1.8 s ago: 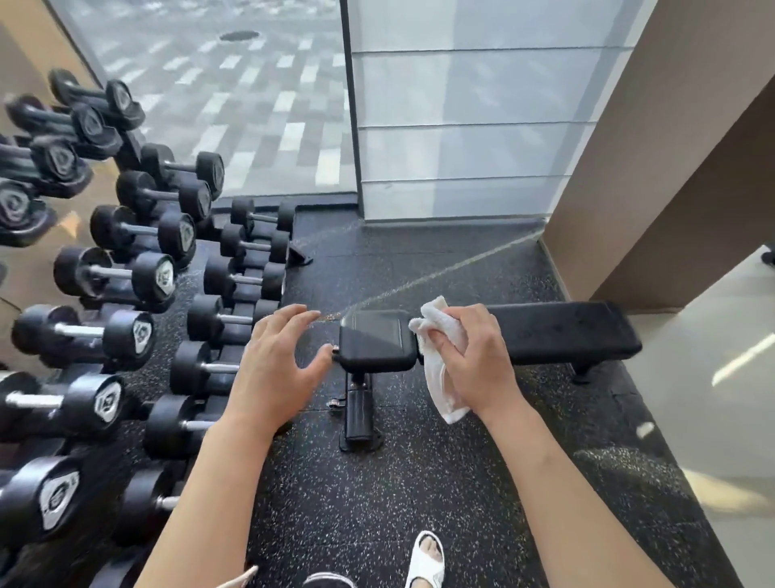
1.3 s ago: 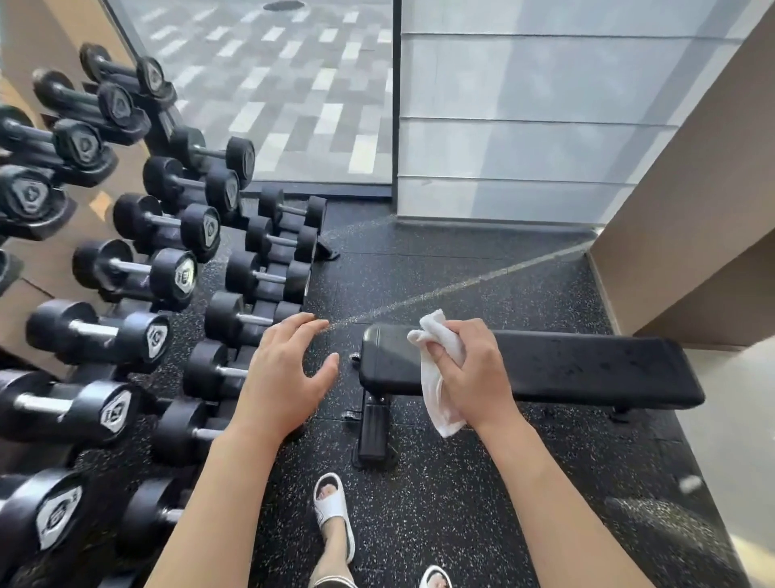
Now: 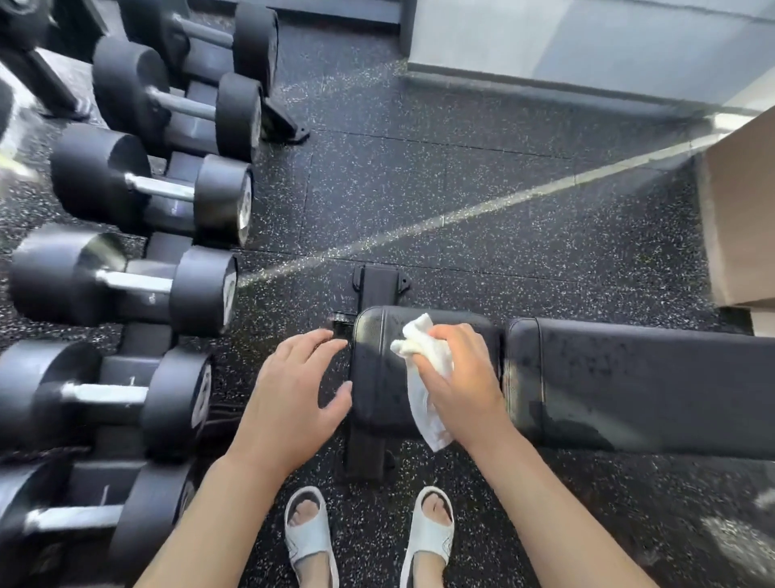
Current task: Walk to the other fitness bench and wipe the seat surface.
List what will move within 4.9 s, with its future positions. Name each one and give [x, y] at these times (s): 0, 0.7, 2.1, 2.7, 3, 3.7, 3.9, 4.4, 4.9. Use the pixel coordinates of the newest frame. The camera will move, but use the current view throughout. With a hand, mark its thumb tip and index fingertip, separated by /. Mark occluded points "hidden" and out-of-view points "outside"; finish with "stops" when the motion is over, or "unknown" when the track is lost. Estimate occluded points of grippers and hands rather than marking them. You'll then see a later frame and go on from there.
white cloth: [424, 373] [361, 357] [355, 361] [378, 318] [399, 416] [469, 331] [451, 317] [464, 399] [445, 350]
left hand: [346, 384]/[342, 345] [359, 422]/[350, 380] [359, 436]/[343, 396] [358, 435]/[344, 392] [362, 417]/[357, 375] [385, 362]/[380, 333] stops
right hand: [414, 354]/[421, 338] [358, 351]/[363, 338] [359, 353]/[365, 340] [382, 305]/[386, 286] [403, 418]/[402, 398] [469, 316]/[477, 307] [454, 315]/[463, 305] [467, 395]/[471, 382] [457, 345]/[455, 332]

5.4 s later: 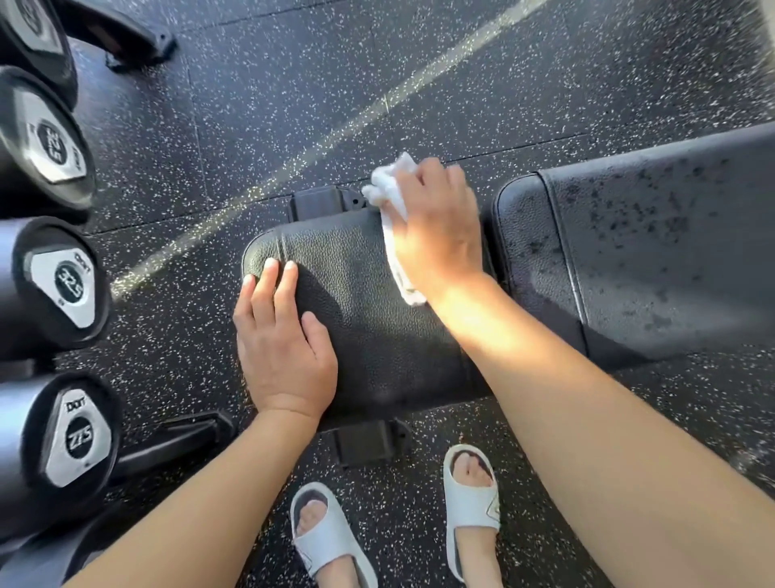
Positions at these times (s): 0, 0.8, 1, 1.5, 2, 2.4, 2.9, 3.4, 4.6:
white cloth: [392, 218] [350, 331] [460, 361] [365, 213] [385, 218] [345, 221] [236, 241] [352, 226] [242, 354]
left hand: [303, 311]/[281, 267] [300, 312]/[280, 269] [300, 312]/[278, 268] [301, 313]/[279, 270] [307, 316]/[288, 274] [312, 318]/[292, 275] [312, 319]/[290, 286] [306, 322]/[292, 279] [238, 434]/[235, 412]
right hand: [393, 197]/[408, 169] [362, 314]/[366, 300] [468, 354]/[468, 334] [365, 192]/[382, 181] [377, 180]/[397, 192] [326, 168]/[332, 203] [228, 213]/[251, 233] [334, 177]/[354, 210] [217, 354]/[251, 337]

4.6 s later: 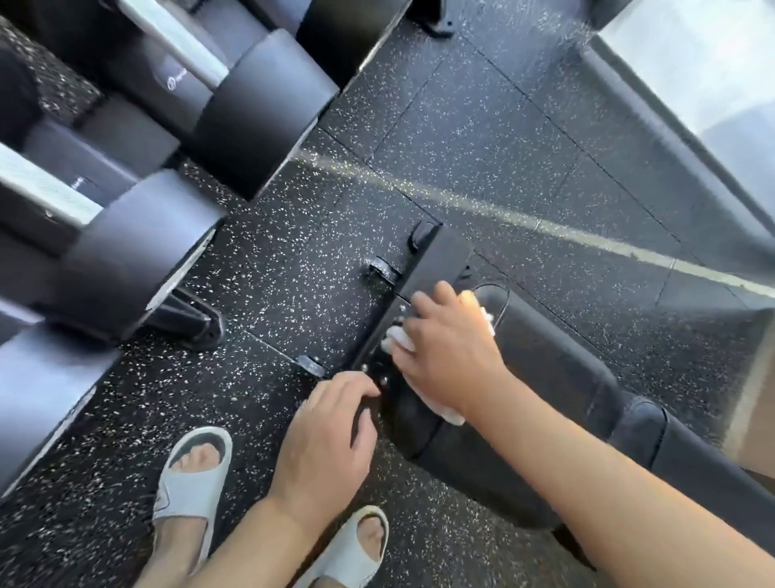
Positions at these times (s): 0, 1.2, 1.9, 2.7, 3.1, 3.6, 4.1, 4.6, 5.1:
white cloth: [409, 352] [462, 380] [549, 453] [470, 484] [540, 518] [458, 500] [512, 495] [571, 435] [604, 401]
left hand: [366, 415]/[377, 395] [427, 374]/[447, 351] [556, 404]/[583, 388] [545, 431]/[581, 432] [543, 429]/[581, 430] [545, 430]/[581, 431] [542, 430]/[575, 417] [536, 428]/[564, 400] [538, 430]/[575, 402]
right hand: [393, 335]/[424, 344] [466, 368]/[492, 348] [554, 454]/[569, 452] [466, 485]/[489, 507] [549, 539]/[548, 541] [460, 495]/[484, 522] [508, 496]/[538, 497] [569, 441]/[589, 431] [611, 402]/[629, 393]

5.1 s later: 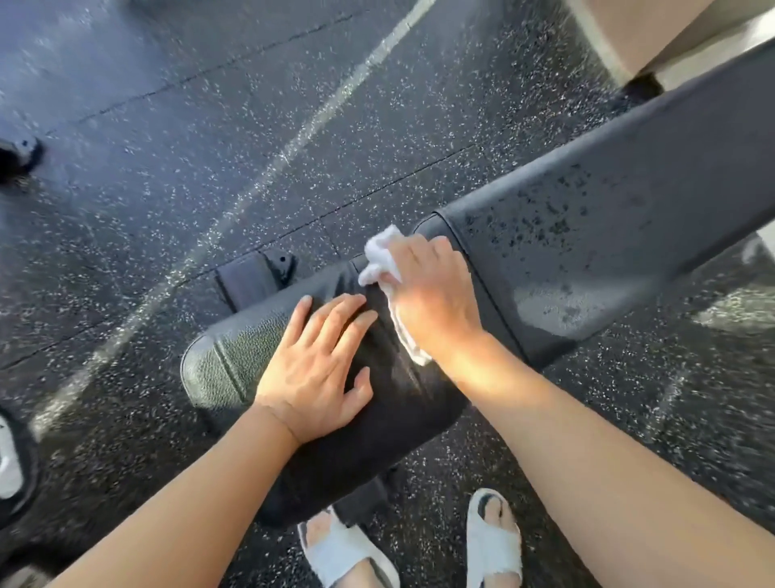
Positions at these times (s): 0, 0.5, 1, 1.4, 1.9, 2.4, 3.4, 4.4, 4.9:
white cloth: [386, 276] [387, 330] [329, 268] [448, 376] [384, 225] [434, 299] [421, 235] [506, 252] [515, 259]
left hand: [362, 371]/[365, 312] [349, 360]/[332, 304] [347, 353]/[331, 304] [348, 352]/[331, 304] [348, 352]/[332, 303] [348, 352]/[332, 303] [352, 351]/[336, 309] [445, 299]/[430, 263] [443, 299]/[429, 263]
right hand: [389, 272]/[393, 245] [391, 316]/[379, 300] [328, 252]/[330, 231] [467, 366]/[446, 355] [387, 212]/[385, 192] [440, 282]/[416, 264] [416, 204]/[416, 189] [492, 247]/[507, 233] [505, 255]/[500, 236]

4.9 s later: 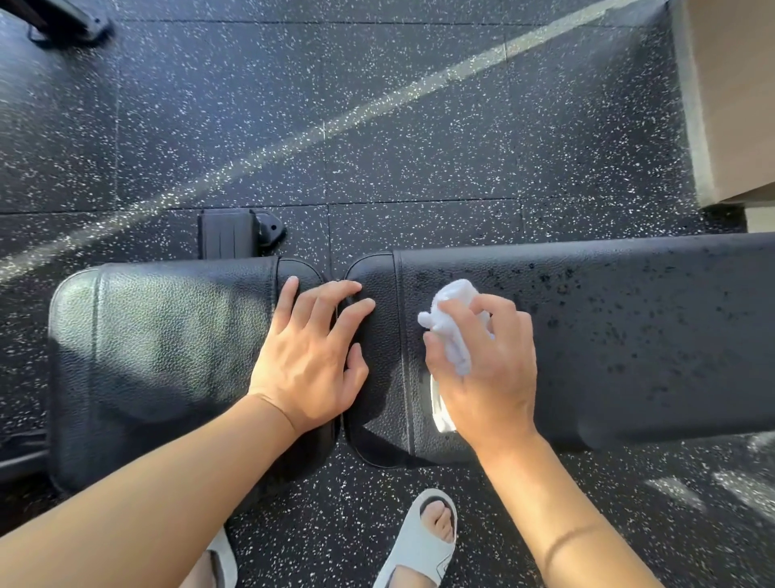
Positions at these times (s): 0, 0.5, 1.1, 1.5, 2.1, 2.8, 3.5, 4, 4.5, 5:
white cloth: [447, 339] [425, 305] [419, 289] [444, 371] [392, 316] [389, 298] [422, 375] [386, 356] [462, 304] [487, 419]
right hand: [437, 331]/[445, 308] [420, 278]/[439, 278] [411, 266]/[432, 261] [436, 352]/[450, 343] [385, 303]/[406, 284] [388, 285]/[397, 265] [426, 370]/[427, 347] [387, 341]/[394, 316] [455, 285]/[466, 273] [484, 417]/[481, 390]

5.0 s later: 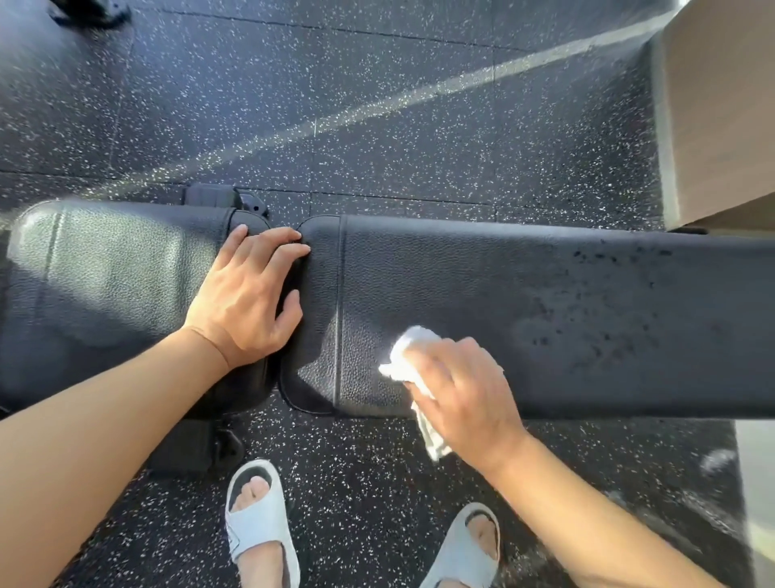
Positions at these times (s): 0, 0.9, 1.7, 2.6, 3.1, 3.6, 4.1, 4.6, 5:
white cloth: [414, 376] [514, 261] [529, 223] [372, 221] [516, 242] [521, 237] [441, 270] [530, 289] [512, 300]
left hand: [295, 293]/[299, 249] [425, 301]/[422, 253] [424, 301]/[424, 251] [422, 303]/[410, 270] [421, 303]/[415, 256] [421, 302]/[413, 254] [423, 302]/[415, 254] [424, 301]/[419, 256] [418, 306]/[420, 259]
right hand: [411, 374]/[411, 348] [516, 247]/[527, 236] [538, 193]/[549, 187] [366, 193]/[372, 200] [514, 201]/[522, 209] [513, 209]/[516, 208] [438, 213]/[450, 215] [535, 269]/[547, 265] [514, 287]/[528, 269]

